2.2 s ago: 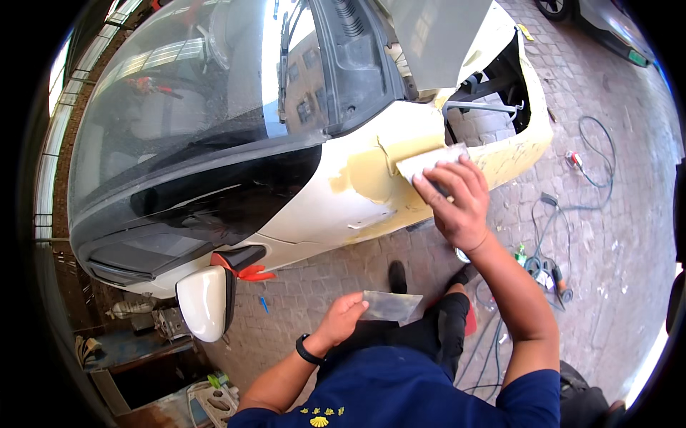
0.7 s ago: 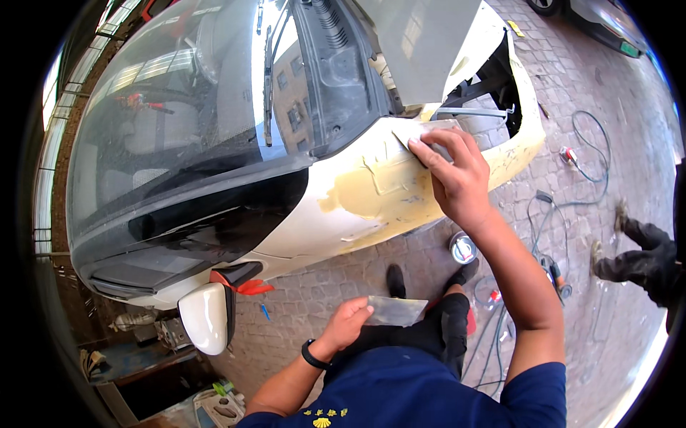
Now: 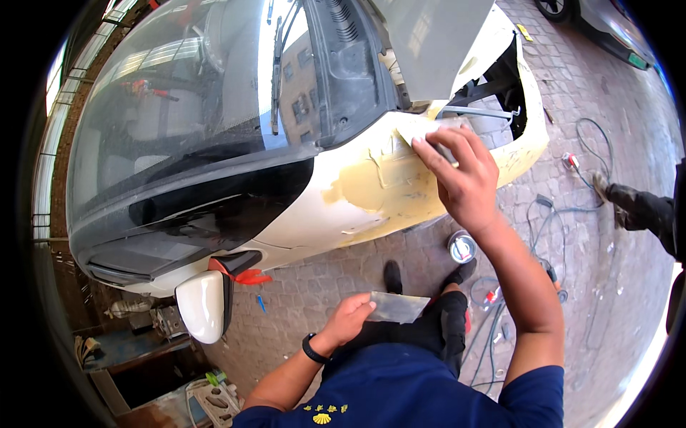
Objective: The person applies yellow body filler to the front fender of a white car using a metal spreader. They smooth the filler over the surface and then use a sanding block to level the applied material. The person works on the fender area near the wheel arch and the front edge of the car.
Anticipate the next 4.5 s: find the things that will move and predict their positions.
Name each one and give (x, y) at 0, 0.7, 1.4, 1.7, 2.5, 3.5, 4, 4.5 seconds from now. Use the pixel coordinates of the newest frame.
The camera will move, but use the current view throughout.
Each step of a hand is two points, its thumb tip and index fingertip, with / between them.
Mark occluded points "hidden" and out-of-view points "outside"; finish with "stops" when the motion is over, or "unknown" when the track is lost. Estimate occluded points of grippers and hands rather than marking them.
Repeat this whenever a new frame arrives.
wide metal spreader: (431, 134) (423, 141) (422, 186) (410, 166) (432, 205) (454, 138) (424, 145) (440, 142)
narrow metal spreader: (398, 307) (388, 313) (379, 313) (379, 313) (382, 307) (413, 290) (481, 276) (487, 264)
left hand: (373, 304)/(386, 304) (365, 308)/(378, 307) (357, 309)/(367, 309) (356, 310)/(366, 310) (359, 304)/(372, 303) (390, 287)/(401, 286) (460, 282)/(468, 276) (466, 273)/(474, 264)
right hand: (440, 166)/(415, 143) (433, 167)/(409, 146) (419, 214)/(402, 200) (407, 198)/(389, 184) (432, 226)/(418, 214) (455, 134)/(449, 127) (430, 146)/(414, 145) (453, 139)/(446, 138)

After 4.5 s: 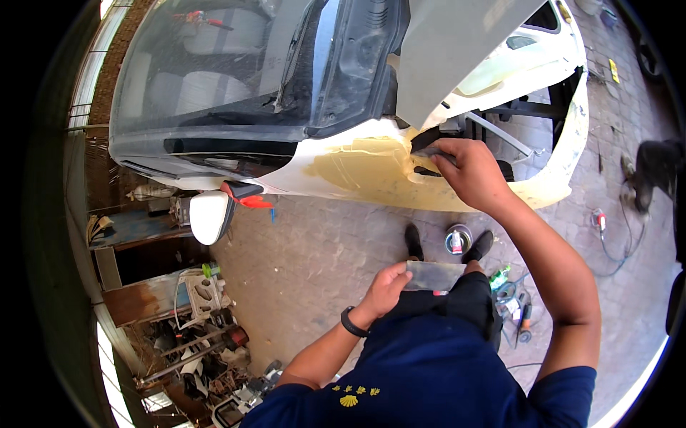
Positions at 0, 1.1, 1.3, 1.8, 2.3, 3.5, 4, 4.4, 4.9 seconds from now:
wide metal spreader: (427, 156) (430, 195) (431, 211) (404, 190) (399, 198) (390, 248) (418, 255) (399, 268) (380, 257)
narrow metal spreader: (434, 276) (369, 254) (367, 252) (351, 253) (349, 251) (362, 255) (359, 250) (356, 241) (355, 259)
left hand: (411, 274)/(424, 269) (350, 243)/(364, 246) (348, 241)/(362, 244) (336, 243)/(343, 249) (331, 241)/(338, 246) (340, 240)/(352, 244) (336, 235)/(347, 236) (334, 234)/(349, 229) (346, 262)/(358, 251)
right hand: (438, 158)/(436, 153) (442, 189)/(441, 180) (437, 218)/(441, 204) (393, 203)/(391, 185) (388, 208)/(385, 193) (398, 260)/(395, 243) (425, 267)/(426, 252) (410, 280)/(411, 271) (396, 258)/(397, 248)

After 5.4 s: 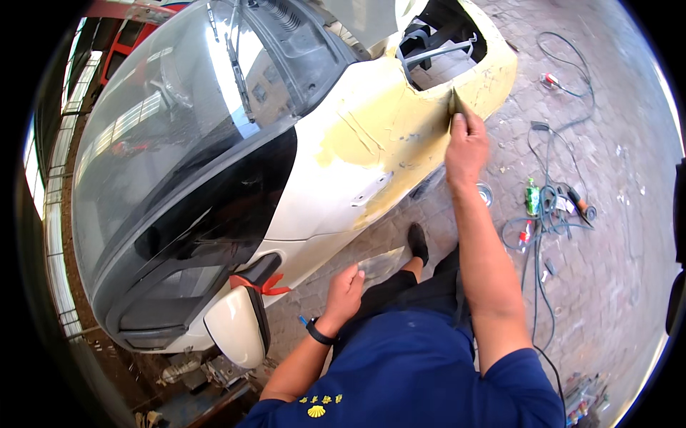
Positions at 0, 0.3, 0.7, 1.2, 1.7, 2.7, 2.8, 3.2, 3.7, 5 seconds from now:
wide metal spreader: (454, 109) (414, 138) (436, 113) (446, 113) (378, 182) (460, 139) (460, 110) (410, 90) (386, 152) (375, 131)
right hand: (455, 116)/(457, 103) (421, 150)/(425, 132) (432, 129)/(436, 111) (441, 127)/(446, 111) (390, 198)/(387, 177) (473, 139)/(472, 124) (468, 117)/(463, 101) (432, 103)/(408, 92) (394, 171)/(375, 163) (382, 160)/(360, 151)

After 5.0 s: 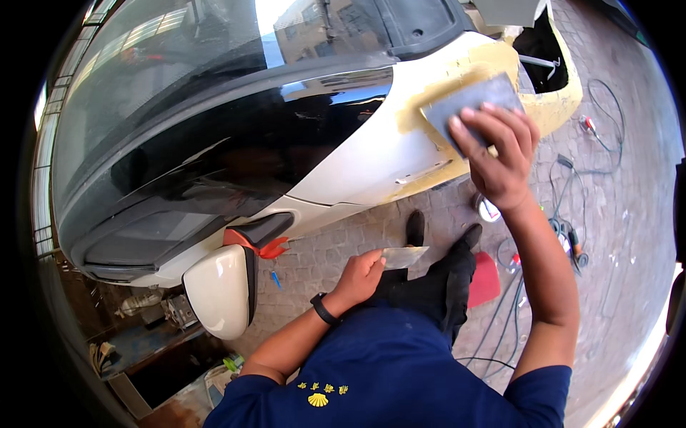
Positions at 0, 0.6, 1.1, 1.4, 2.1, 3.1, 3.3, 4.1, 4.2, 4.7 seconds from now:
wide metal spreader: (472, 113) (479, 155) (503, 144) (524, 141) (508, 160) (418, 188) (467, 217) (569, 195) (565, 188) (589, 151)
narrow metal spreader: (403, 257) (405, 261) (412, 263) (409, 263) (393, 253) (390, 254) (418, 253) (570, 178) (572, 171) (598, 171)
left hand: (383, 259)/(386, 258) (388, 262)/(391, 260) (396, 263)/(390, 267) (391, 263)/(385, 268) (378, 252)/(365, 257) (378, 252)/(370, 256) (400, 245)/(402, 249) (552, 192)/(561, 186) (565, 198)/(570, 196) (600, 182)/(596, 165)
right hand: (465, 147)/(449, 128) (480, 180)/(468, 166) (505, 166)/(498, 153) (522, 154)/(528, 139) (503, 175)/(510, 160) (427, 204)/(433, 186) (472, 226)/(469, 213) (582, 198)/(578, 191) (579, 192)/(573, 186) (607, 148)/(597, 137)

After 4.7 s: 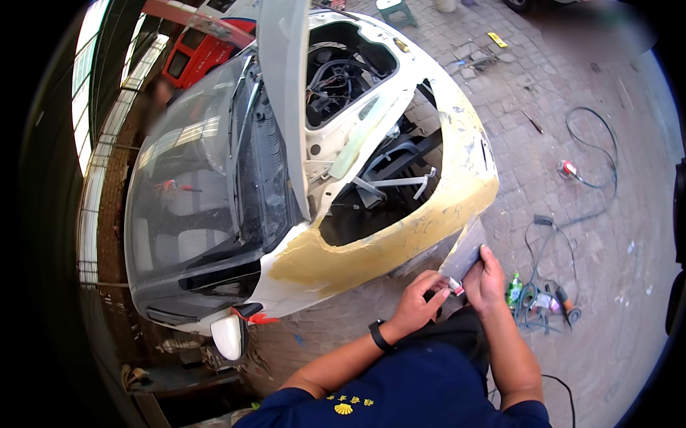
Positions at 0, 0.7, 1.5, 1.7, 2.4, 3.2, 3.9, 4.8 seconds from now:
wide metal spreader: (464, 251) (450, 133) (368, 137) stops
long pale blue smoothing blade: (360, 137) (368, 120) (359, 232) (354, 246) (316, 309) (300, 242) (298, 250) (301, 252)
left hand: (444, 289)/(447, 273) (364, 138)/(350, 131) (369, 267)/(379, 255) (359, 281)/(368, 266) (310, 318)/(310, 313) (287, 268)/(286, 247) (296, 264)/(293, 247) (294, 271)/(293, 249)
right hand: (485, 245)/(472, 237) (468, 121)/(459, 121) (367, 219)/(369, 221) (364, 239)/(370, 244) (347, 329)/(367, 331) (331, 238)/(307, 233) (331, 244)/(303, 240) (335, 247)/(305, 242)

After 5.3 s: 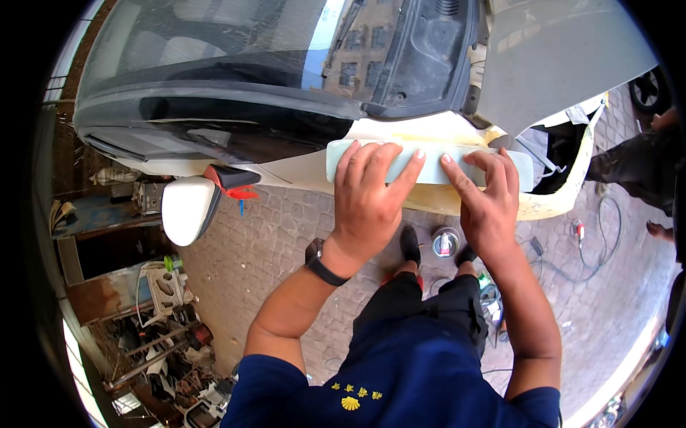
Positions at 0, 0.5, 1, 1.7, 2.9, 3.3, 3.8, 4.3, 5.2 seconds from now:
long pale blue smoothing blade: (430, 166) (429, 178) (432, 192) (438, 207) (431, 263) (502, 265) (520, 271) (495, 285) (421, 250)
left hand: (392, 182)/(421, 156) (389, 192)/(420, 174) (398, 200)/(422, 190) (408, 211)/(427, 207) (418, 270)/(425, 263) (422, 336)/(438, 329) (434, 355)/(447, 346) (384, 333)/(397, 326) (335, 293)/(351, 289)
right hand: (468, 188)/(446, 160) (458, 197)/(442, 175) (456, 210)/(443, 194) (458, 220)/(445, 209) (449, 275)/(444, 262) (485, 287)/(487, 271) (505, 286)/(510, 271) (487, 299)/(492, 282) (406, 258)/(411, 251)

